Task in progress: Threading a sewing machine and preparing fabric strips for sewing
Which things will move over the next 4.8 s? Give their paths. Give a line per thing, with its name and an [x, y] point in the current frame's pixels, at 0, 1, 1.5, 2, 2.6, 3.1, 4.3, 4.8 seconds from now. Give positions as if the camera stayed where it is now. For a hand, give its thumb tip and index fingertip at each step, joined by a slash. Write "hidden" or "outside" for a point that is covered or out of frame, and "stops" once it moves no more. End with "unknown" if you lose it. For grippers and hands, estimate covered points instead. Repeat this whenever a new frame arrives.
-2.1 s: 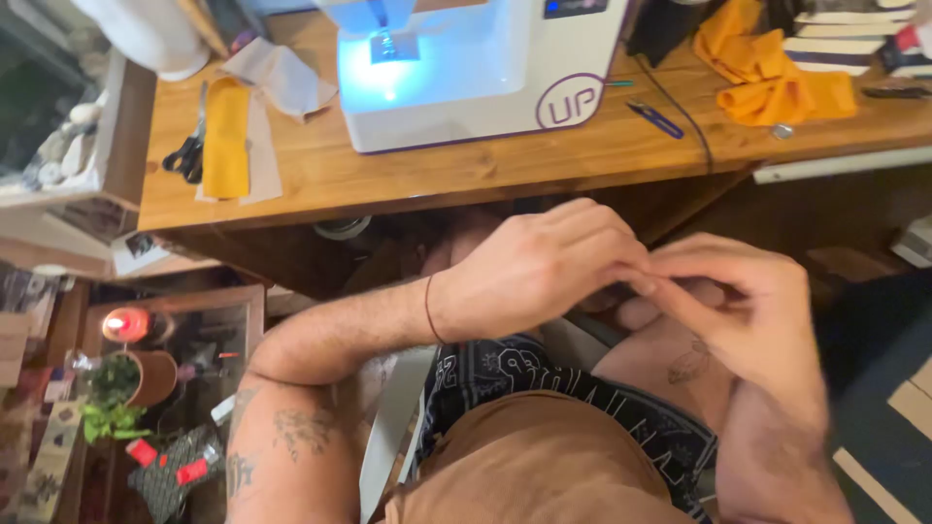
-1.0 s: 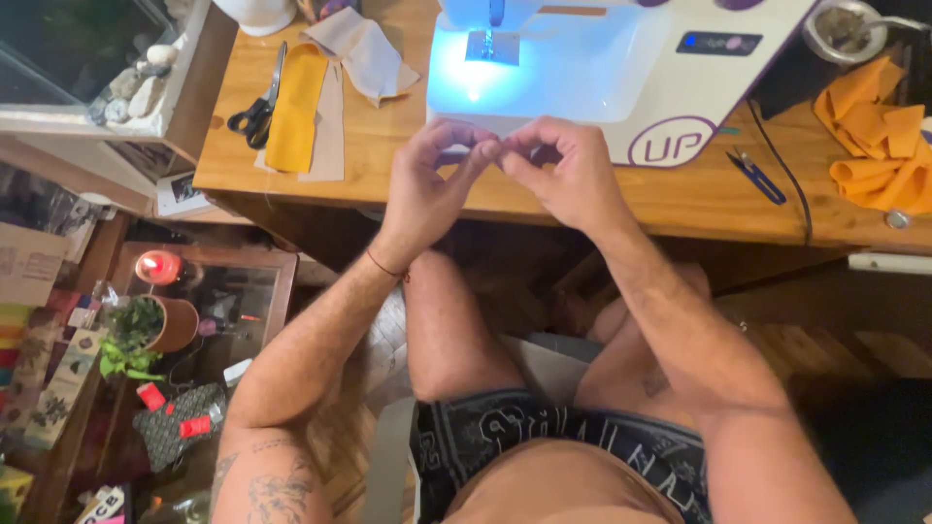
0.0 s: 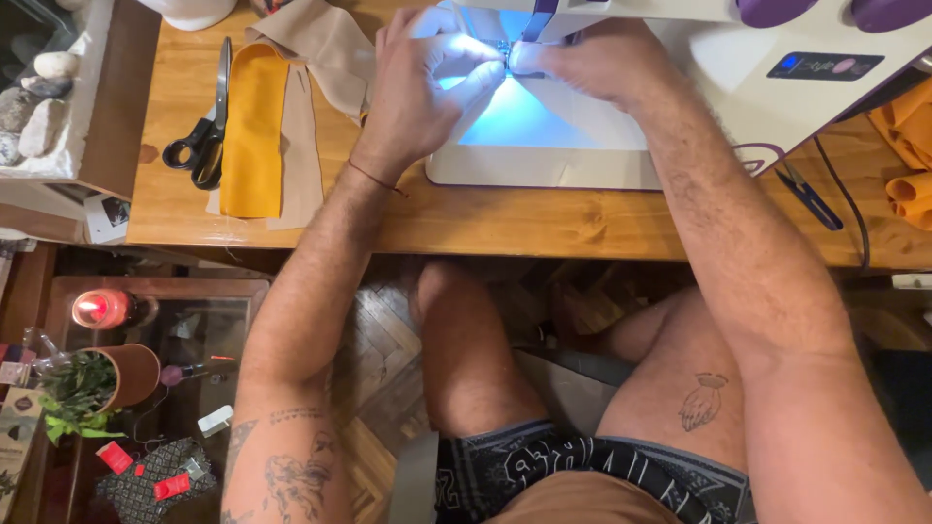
thin pale sewing thread: [508, 55] [502, 50] [502, 45] [502, 46] hidden hidden hidden [513, 29]
left hand: [503, 71]/[498, 65] [500, 64]/[499, 55] [500, 65]/[500, 55] [498, 61]/[497, 53] [496, 56]/[489, 55] [500, 65]/[494, 63] [499, 47]/[486, 38] [495, 39]/[483, 52]
right hand: [511, 68]/[518, 45] [509, 53]/[535, 54] [515, 50]/[530, 57] [513, 54]/[528, 49] [504, 49]/[523, 44] [502, 50]/[540, 65] [526, 42]/[528, 3] [523, 24]/[534, 21]

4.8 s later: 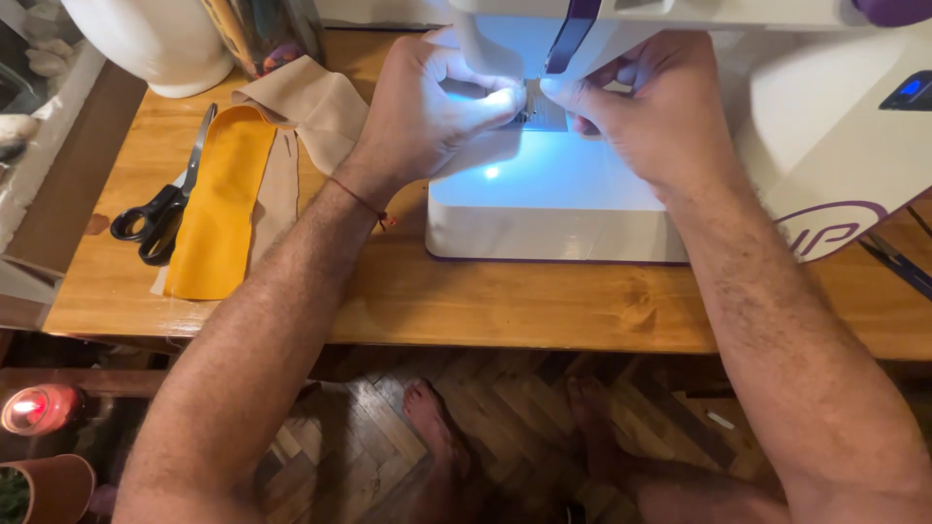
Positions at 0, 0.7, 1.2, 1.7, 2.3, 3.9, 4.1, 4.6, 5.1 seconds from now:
thin pale sewing thread: [534, 90] [530, 86] [532, 89] [526, 97] hidden hidden hidden [494, 135] [539, 92]
left hand: [514, 101]/[499, 115] [514, 100]/[515, 110] [517, 88]/[461, 111] [518, 86]/[465, 104] [508, 98]/[488, 114] [495, 90]/[472, 77] [484, 99]/[473, 93] [468, 89]/[460, 93] [512, 105]/[498, 86]
right hand: [546, 85]/[559, 82] [550, 84]/[557, 91] [541, 89]/[563, 85] [527, 117]/[524, 95] [531, 117]/[522, 103] [534, 96]/[590, 100] [518, 94]/[542, 78] [508, 156]/[517, 154] [565, 72]/[588, 125]

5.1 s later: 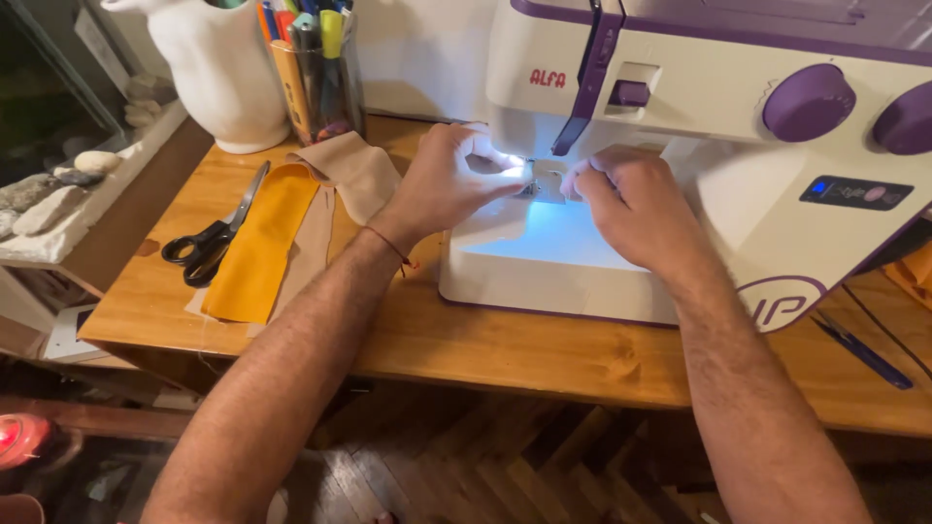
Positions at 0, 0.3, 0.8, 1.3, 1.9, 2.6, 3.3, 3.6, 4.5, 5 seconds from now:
right hand: [572, 161]/[588, 203] [574, 184]/[591, 212] [561, 198]/[564, 194] [549, 212]/[548, 184] [545, 217]/[549, 187] [539, 181]/[552, 172] [535, 182]/[550, 181] [536, 177]/[550, 160] [549, 172]/[555, 151] [542, 164]/[563, 144]

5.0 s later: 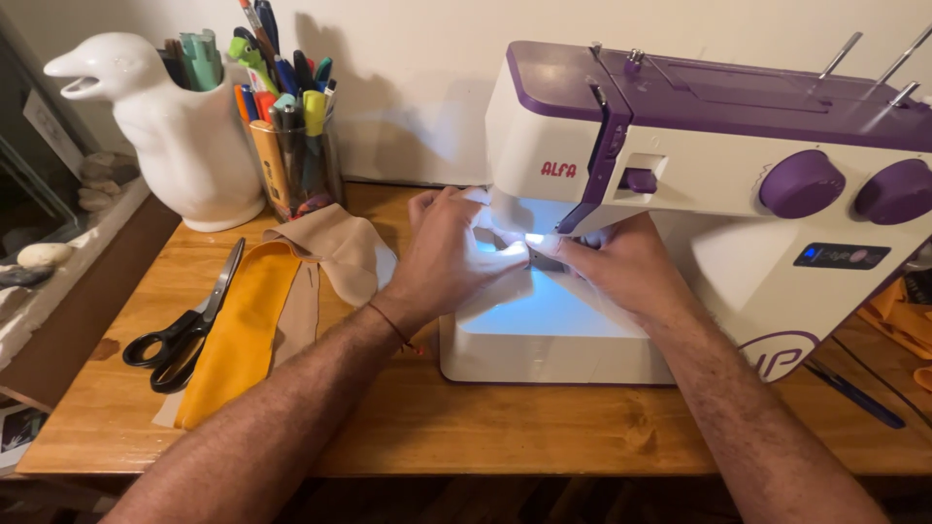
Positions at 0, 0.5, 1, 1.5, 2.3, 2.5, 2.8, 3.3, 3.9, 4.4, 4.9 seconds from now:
left hand: [533, 260]/[511, 240] [537, 258]/[520, 245] [532, 258]/[515, 233] [535, 258]/[515, 230] [532, 254]/[520, 231] [534, 252]/[516, 228] [530, 247]/[516, 227] [515, 250]/[505, 243] [528, 260]/[517, 244] stops
right hand: [538, 237]/[556, 215] [551, 252]/[565, 202] [550, 242]/[561, 223] [538, 238]/[552, 226] [575, 270]/[577, 272] [560, 257]/[584, 258] [538, 252]/[551, 242] [527, 248]/[545, 242] [520, 252]/[531, 212] [549, 244]/[556, 220] [564, 247]/[570, 236]

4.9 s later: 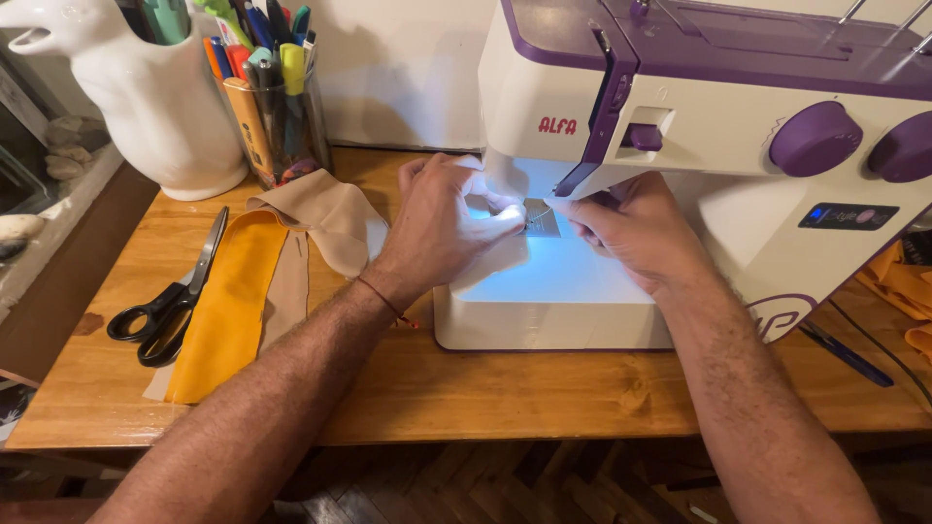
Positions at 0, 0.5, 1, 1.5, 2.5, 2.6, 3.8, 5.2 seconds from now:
right hand: [561, 211]/[568, 200] [556, 213]/[569, 205] [551, 207]/[565, 203] [544, 213]/[550, 206] [539, 224]/[547, 208] [539, 222]/[547, 206] [542, 225]/[552, 194] [553, 201]/[567, 196]

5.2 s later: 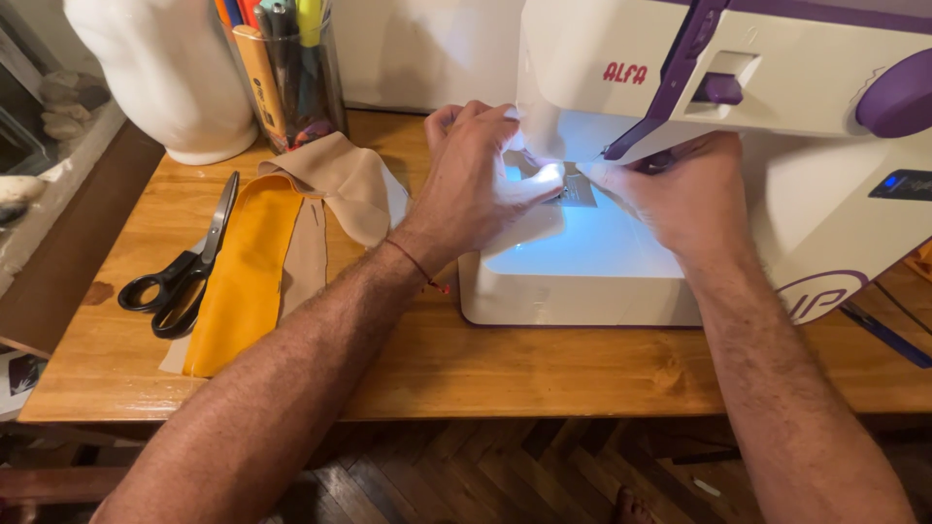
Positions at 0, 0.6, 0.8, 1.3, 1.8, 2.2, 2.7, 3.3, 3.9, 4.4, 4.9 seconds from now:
left hand: [570, 186]/[539, 161] [561, 176]/[537, 177] [552, 172]/[527, 187] [555, 170]/[506, 184] [564, 169]/[521, 184] [554, 180]/[554, 191] [552, 173]/[507, 181] [558, 176]/[505, 184] [549, 172]/[496, 176] stops
right hand: [591, 166]/[608, 160] [588, 170]/[608, 181] [582, 167]/[604, 176] [578, 171]/[595, 147] [585, 170]/[582, 172] [581, 164]/[600, 174] [588, 165]/[608, 168] [578, 179]/[581, 167] [665, 160]/[674, 174] [663, 160]/[686, 135] [561, 197]/[614, 214]

